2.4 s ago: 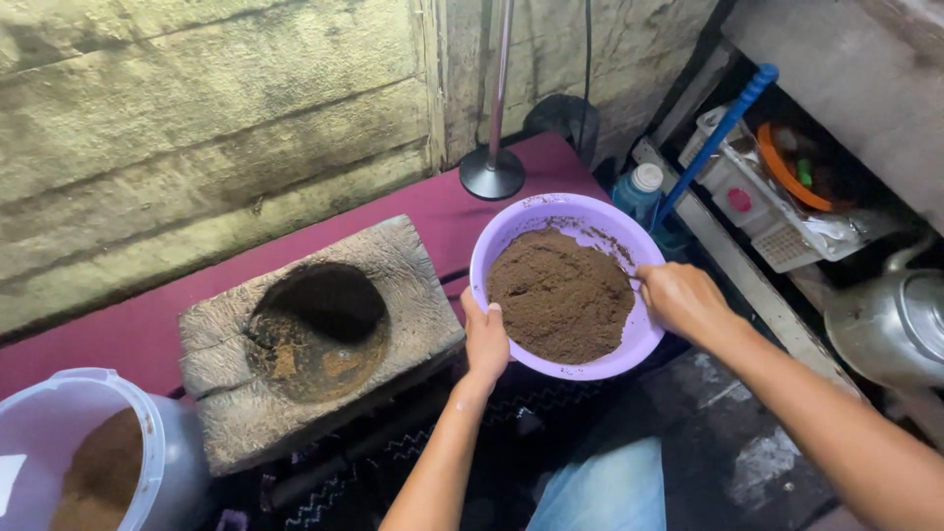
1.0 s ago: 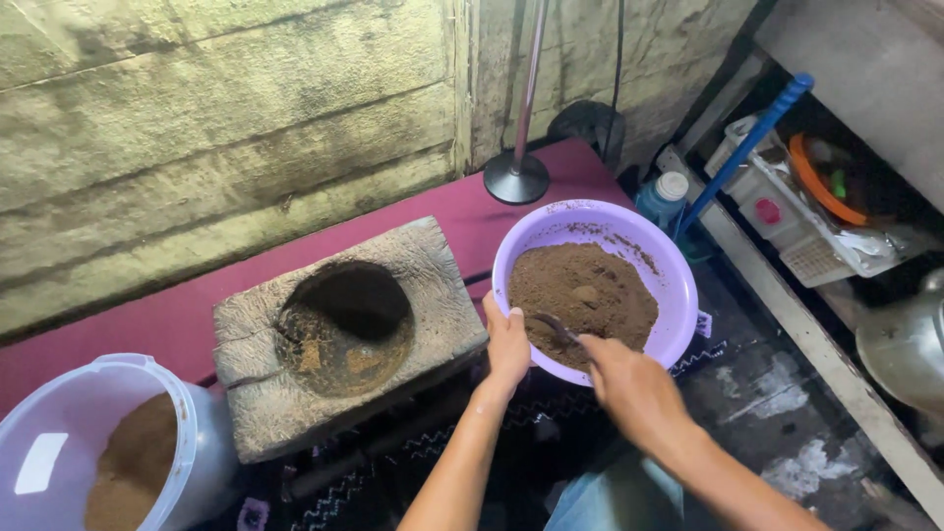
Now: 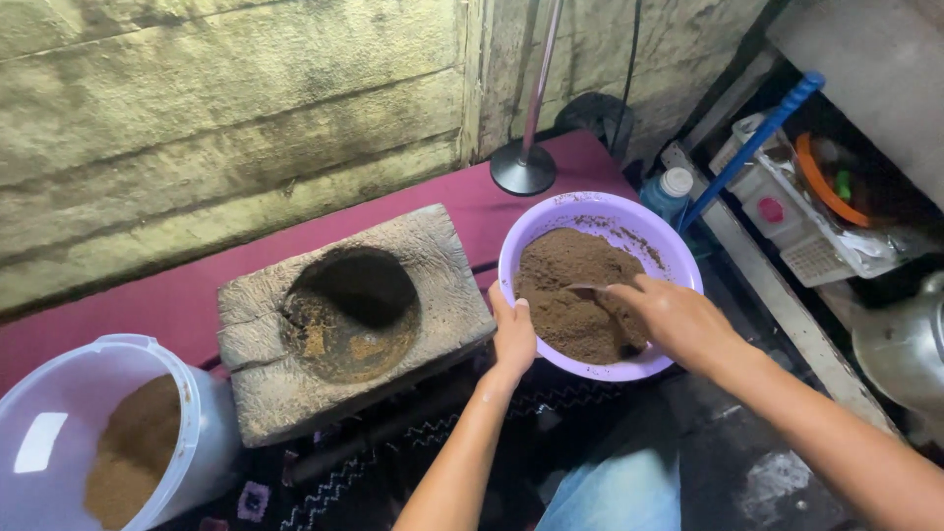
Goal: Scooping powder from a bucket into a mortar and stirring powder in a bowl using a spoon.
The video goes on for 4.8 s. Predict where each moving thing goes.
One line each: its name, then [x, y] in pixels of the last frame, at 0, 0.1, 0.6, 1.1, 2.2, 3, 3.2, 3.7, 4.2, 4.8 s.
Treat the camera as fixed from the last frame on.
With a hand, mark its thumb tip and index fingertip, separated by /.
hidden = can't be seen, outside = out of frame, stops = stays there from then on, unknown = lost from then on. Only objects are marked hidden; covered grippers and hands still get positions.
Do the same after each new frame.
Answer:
metal spoon: [599, 289] [619, 311] [616, 320] [565, 262] [580, 314] [632, 293] [622, 302] [599, 311] [577, 249] [652, 290]
right hand: [636, 308]/[613, 294] [654, 340]/[633, 320] [639, 342]/[635, 339] [586, 255]/[566, 254] [603, 331]/[586, 318] [648, 304]/[641, 299] [635, 317]/[626, 309] [624, 328]/[616, 321] [594, 254]/[591, 260] [660, 298]/[652, 292]

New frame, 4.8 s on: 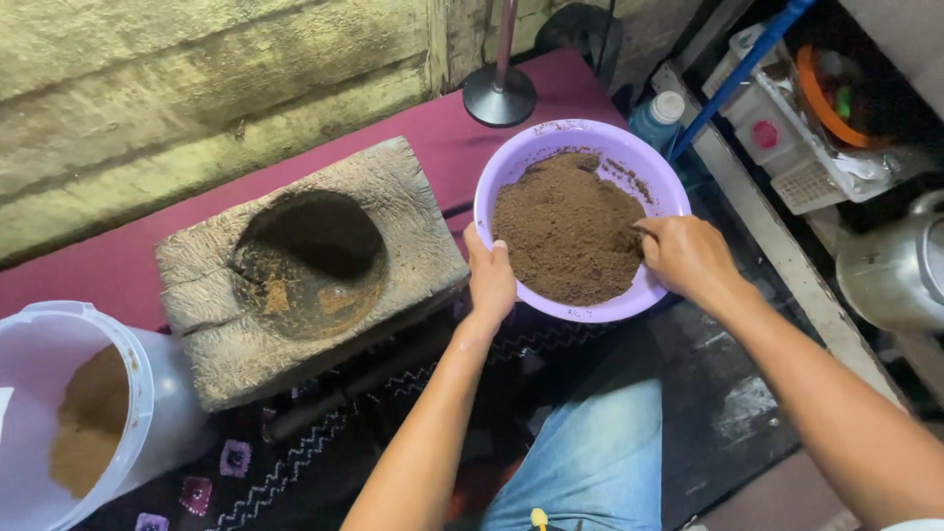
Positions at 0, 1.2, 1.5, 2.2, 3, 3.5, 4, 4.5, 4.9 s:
metal spoon: [639, 229] [597, 251] [556, 275] [599, 162] [557, 264] [573, 177] [657, 249] [593, 255] [585, 287]
right hand: [647, 237]/[639, 231] [627, 271]/[614, 260] [577, 294]/[570, 285] [624, 170]/[610, 165] [578, 287]/[567, 274] [587, 187]/[581, 190] [664, 260]/[666, 268] [616, 277]/[602, 264] [614, 313]/[602, 302]

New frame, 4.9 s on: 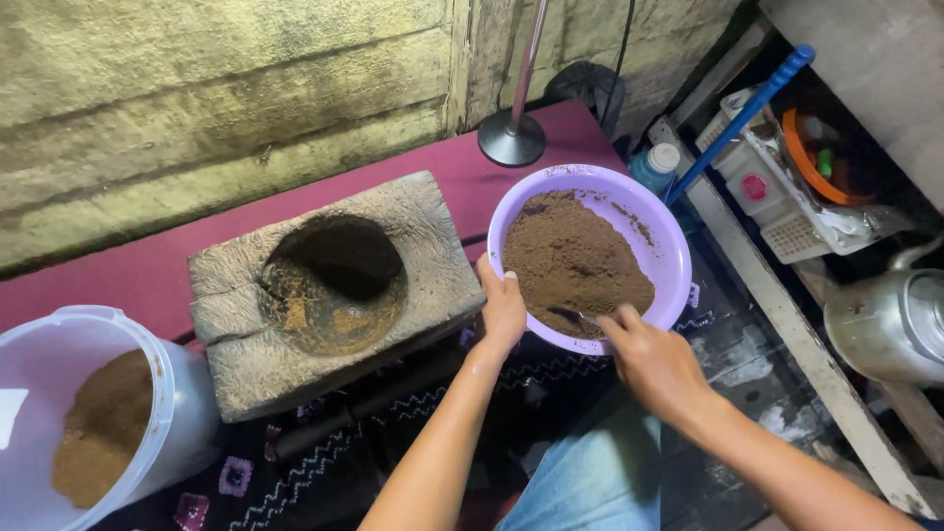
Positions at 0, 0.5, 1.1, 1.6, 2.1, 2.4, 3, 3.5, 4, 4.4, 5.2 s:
metal spoon: [588, 319] [619, 313] [612, 284] [575, 219] [552, 296] [621, 258] [582, 278] [593, 249] [582, 211] [643, 243] [603, 264]
right hand: [616, 345]/[605, 333] [651, 334]/[640, 320] [640, 304]/[635, 298] [590, 219]/[572, 221] [574, 316]/[562, 301] [639, 274]/[632, 271] [605, 301]/[597, 288] [616, 263]/[605, 258] [612, 213]/[602, 216] [661, 262]/[658, 260] [630, 293]/[620, 280]

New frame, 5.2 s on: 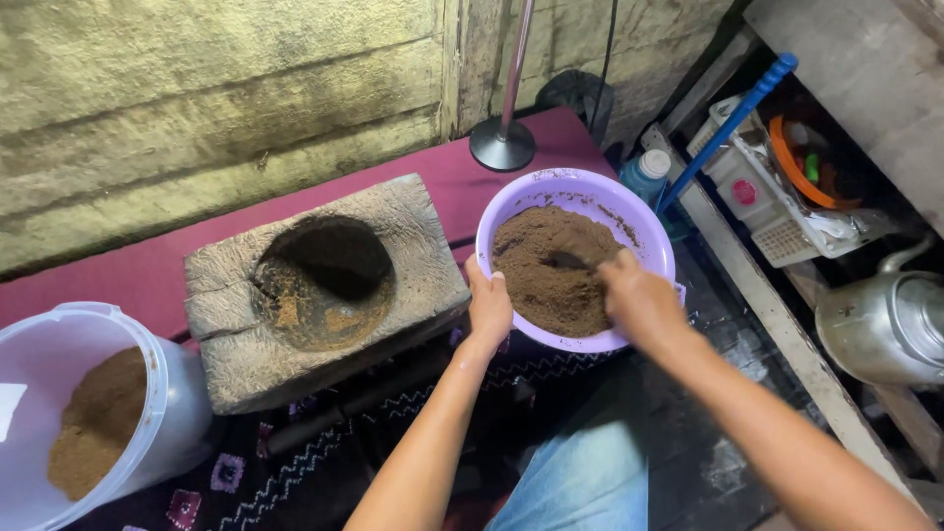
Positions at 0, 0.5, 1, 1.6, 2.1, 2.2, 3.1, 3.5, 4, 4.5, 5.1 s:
metal spoon: [587, 265] [594, 310] [549, 315] [606, 298] [608, 286] [591, 286] [545, 225] [576, 292] [568, 242] [605, 210] [609, 247]
left hand: [495, 273]/[478, 252] [496, 274]/[477, 253] [491, 267]/[482, 252] [492, 272]/[482, 252] [499, 285]/[486, 262] [501, 290]/[487, 262] [504, 297]/[487, 274] stops
right hand: [613, 294]/[604, 281] [629, 340]/[612, 324] [579, 343]/[562, 330] [639, 327]/[625, 316] [621, 299]/[616, 291] [611, 311]/[599, 296] [572, 232]/[568, 236] [606, 330]/[590, 309] [593, 261]/[581, 255] [619, 224]/[620, 219] [628, 261]/[624, 259]

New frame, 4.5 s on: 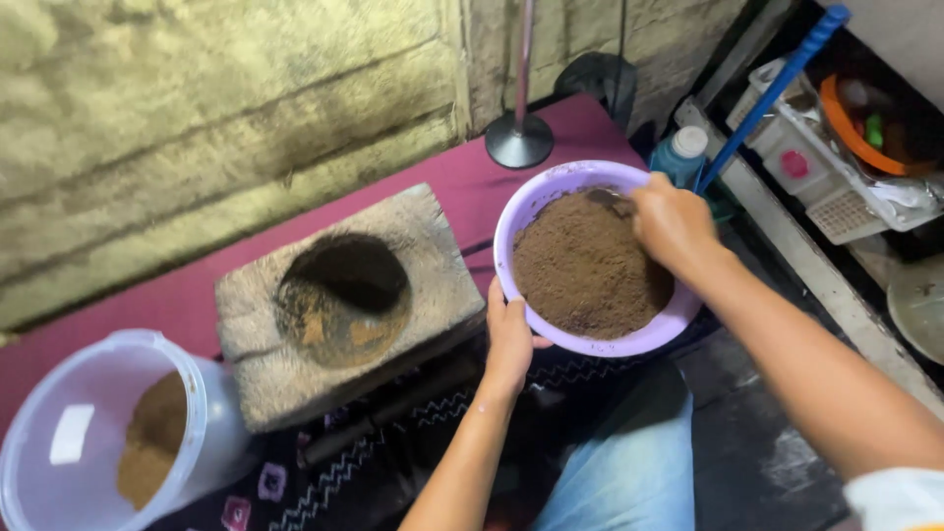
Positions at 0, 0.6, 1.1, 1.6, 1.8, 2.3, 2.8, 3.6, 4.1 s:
purple plastic bowl of brown powder: [599, 258] [597, 258] [597, 257] [597, 254] [592, 256] [593, 257] [593, 253] [592, 264] [576, 260]
metal spoon: [622, 201] [628, 240] [634, 292] [654, 284] [619, 280] [609, 219] [670, 268] [590, 323] [590, 323]
left hand: [520, 294]/[503, 269] [518, 298]/[504, 270] [517, 294]/[501, 271] [518, 292]/[500, 269] [515, 296]/[499, 271] [516, 297]/[500, 270] [516, 294]/[501, 270] [580, 256]/[571, 222] [717, 243]/[679, 213]
right hand: [641, 214]/[642, 208] [650, 252]/[647, 251] [664, 319]/[646, 304] [678, 297]/[667, 294] [636, 295]/[631, 292] [642, 235]/[628, 230] [678, 270]/[679, 272] [645, 261]/[643, 220] [758, 236]/[713, 215]

